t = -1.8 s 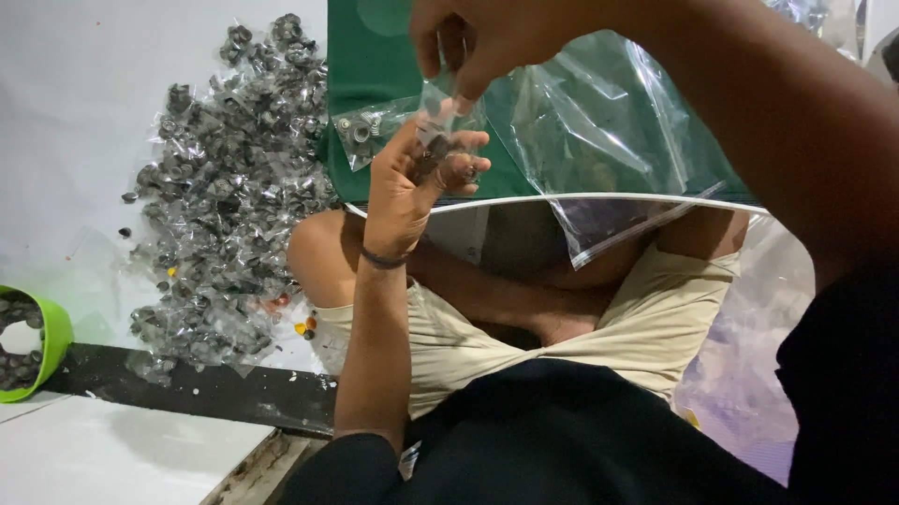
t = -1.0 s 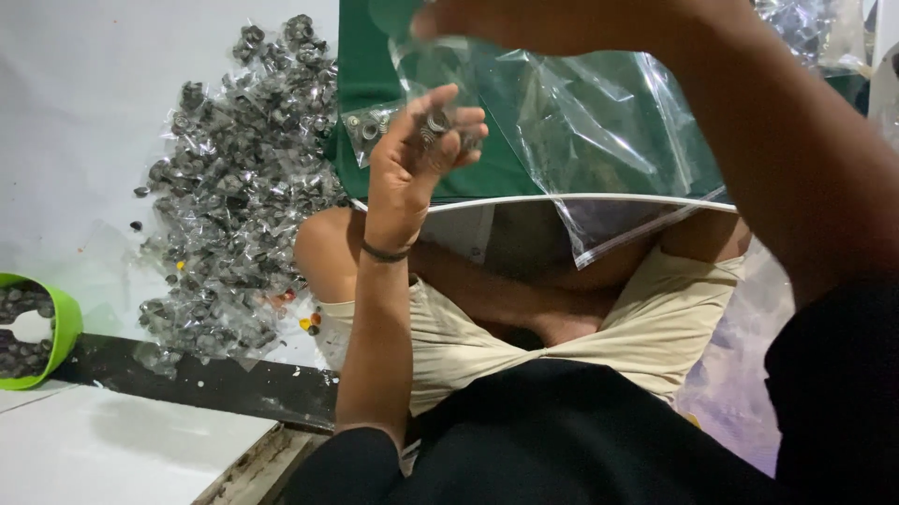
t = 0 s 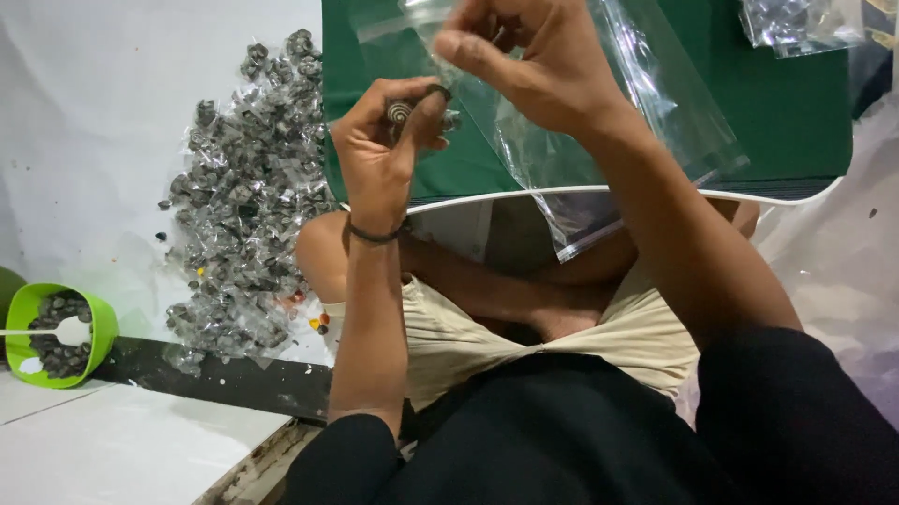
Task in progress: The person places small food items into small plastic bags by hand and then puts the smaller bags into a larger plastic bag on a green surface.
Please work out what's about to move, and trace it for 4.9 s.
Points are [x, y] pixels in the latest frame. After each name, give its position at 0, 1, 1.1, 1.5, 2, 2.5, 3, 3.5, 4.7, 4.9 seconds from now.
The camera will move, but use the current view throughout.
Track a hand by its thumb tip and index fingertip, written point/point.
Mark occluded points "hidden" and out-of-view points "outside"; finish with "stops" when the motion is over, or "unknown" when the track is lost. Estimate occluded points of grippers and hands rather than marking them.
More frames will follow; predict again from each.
small clear bag of dark pieces: [421, 109] [450, 92] [446, 95] [458, 111] [464, 124] [463, 130] [452, 113] [512, 112] hidden hidden
large clear plastic bag: [583, 112] [583, 112] [583, 112] [583, 112] [583, 112] [583, 112] [583, 112] [583, 112] [591, 81] [580, 78]
left hand: [438, 107]/[432, 86] [420, 91]/[434, 70] [426, 90]/[434, 74] [428, 97]/[428, 68] [434, 115]/[439, 91] [424, 133]/[438, 107] [452, 122]/[429, 78] [509, 131]/[489, 98] [608, 145]/[601, 145] [589, 152]/[591, 143]
right hand: [443, 52]/[449, 51] [458, 72]/[459, 62] [456, 92]/[455, 68] [472, 97]/[462, 66] [473, 98]/[466, 90] [483, 110]/[455, 108] [518, 93]/[470, 45] [516, 135]/[508, 123] [618, 169]/[601, 160] [583, 157]/[578, 113]

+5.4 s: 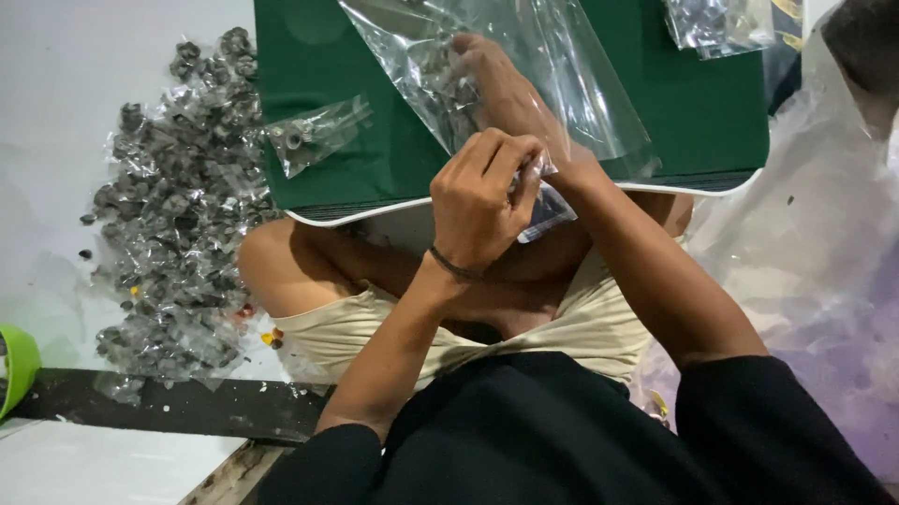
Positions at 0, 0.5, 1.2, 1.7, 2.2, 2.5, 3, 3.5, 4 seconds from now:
small clear bag of dark pieces: [452, 81] [419, 53] [414, 42] [367, 42] hidden hidden hidden [413, 19] [437, 26]
large clear plastic bag: [508, 81] [492, 87] [470, 88] [457, 92] [475, 90] [471, 92] [471, 92] [538, 91] [545, 96]
left hand: [532, 161]/[537, 148] [523, 151]/[523, 144] [512, 163]/[513, 154] [503, 164]/[500, 158] [507, 174]/[508, 170] [500, 173]/[501, 170] [519, 182]/[520, 178] [501, 105]/[455, 45] [494, 96]/[460, 61]
right hand: [495, 111]/[456, 79] [439, 72]/[437, 25] [405, 50]/[403, 42] [381, 74]/[354, 56] [394, 68]/[366, 68] [383, 71]/[357, 58] [383, 71]/[363, 50] [451, 61]/[429, 11] [476, 67]/[455, 48]

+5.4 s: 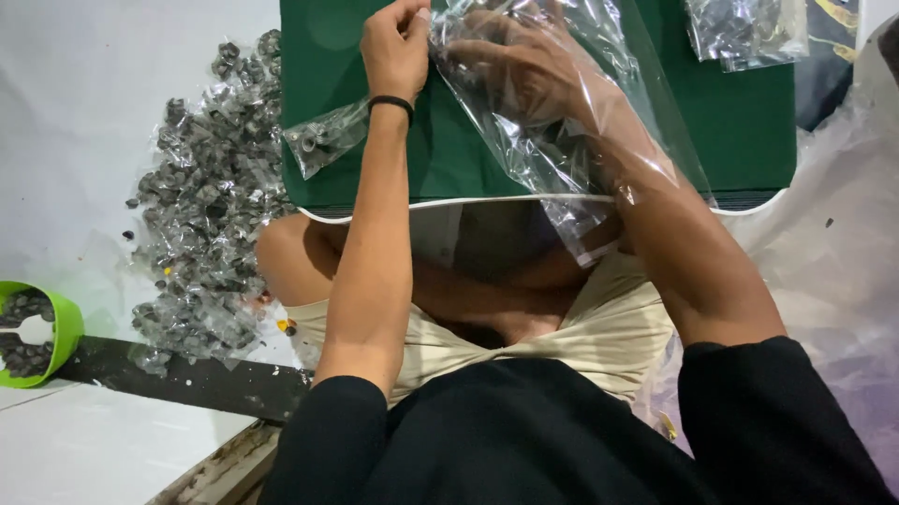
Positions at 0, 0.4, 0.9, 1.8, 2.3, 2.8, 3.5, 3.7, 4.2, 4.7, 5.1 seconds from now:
small clear bag of dark pieces: [452, 24] [454, 15] [439, 22] [423, 32] [416, 27] [407, 18] [406, 24] [395, 19] stops
large clear plastic bag: [565, 105] [565, 102] [561, 102] [546, 109] [541, 106] [533, 101] [527, 100] [526, 96] [529, 100] [530, 93] [524, 89]
left hand: [423, 12]/[426, 6] [429, 21]/[423, 2] [440, 42]/[416, 4] [421, 38]/[399, 17] [444, 55]/[392, 7] [433, 45]/[378, 6] [425, 64]/[375, 3] [419, 44]/[360, 7] [412, 71]/[386, 14] [458, 35]/outside [459, 37]/outside
right hand: [517, 88]/[452, 51] [483, 77]/[453, 36] [494, 112]/[446, 58] [517, 60]/[455, 74] [464, 63]/[439, 56] [468, 76]/[426, 41] [432, 79]/[402, 31] [440, 78]/[403, 18] [442, 70]/[437, 12] [458, 64]/[452, 2] [464, 50]/outside

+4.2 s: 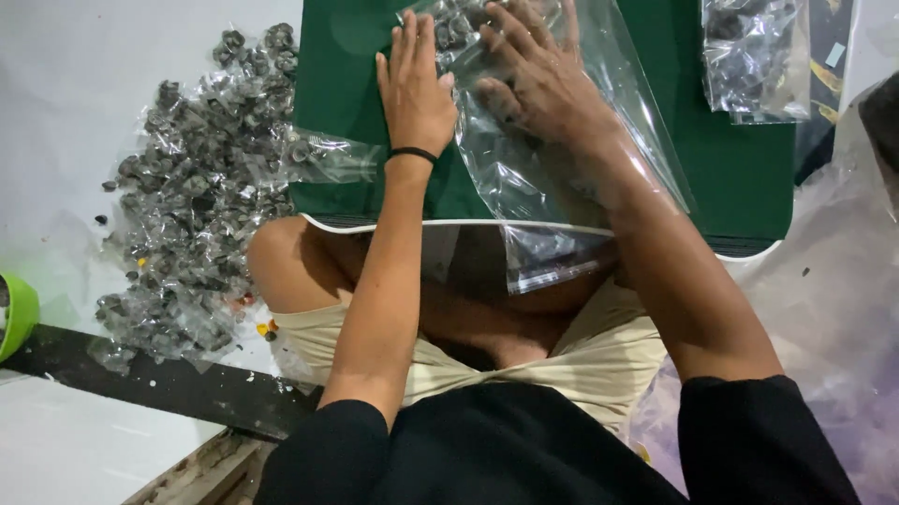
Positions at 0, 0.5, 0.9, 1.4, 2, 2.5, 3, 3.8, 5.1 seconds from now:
small clear bag of dark pieces: [316, 156] [316, 156] [316, 156] [316, 156] [316, 156] [316, 156] [316, 156] [256, 152] [389, 177]
large clear plastic bag: [562, 123] [565, 117] [560, 112] [558, 106] [580, 91] [574, 80] [565, 105] stops
left hand: [441, 78]/[425, 18] [496, 49]/outside [496, 52]/outside [497, 54]/outside [541, 11]/outside [533, 7]/outside [385, 11]/outside [267, 149]/[277, 126] [419, 200]/[411, 172]
right hand: [481, 82]/[481, 25] [496, 78]/[498, 16] [505, 66]/outside [527, 66]/[536, 4] [538, 56]/[535, 6] [633, 195]/[637, 138] [674, 265]/[677, 259] [437, 300]/[422, 289] [436, 184]/[430, 164]

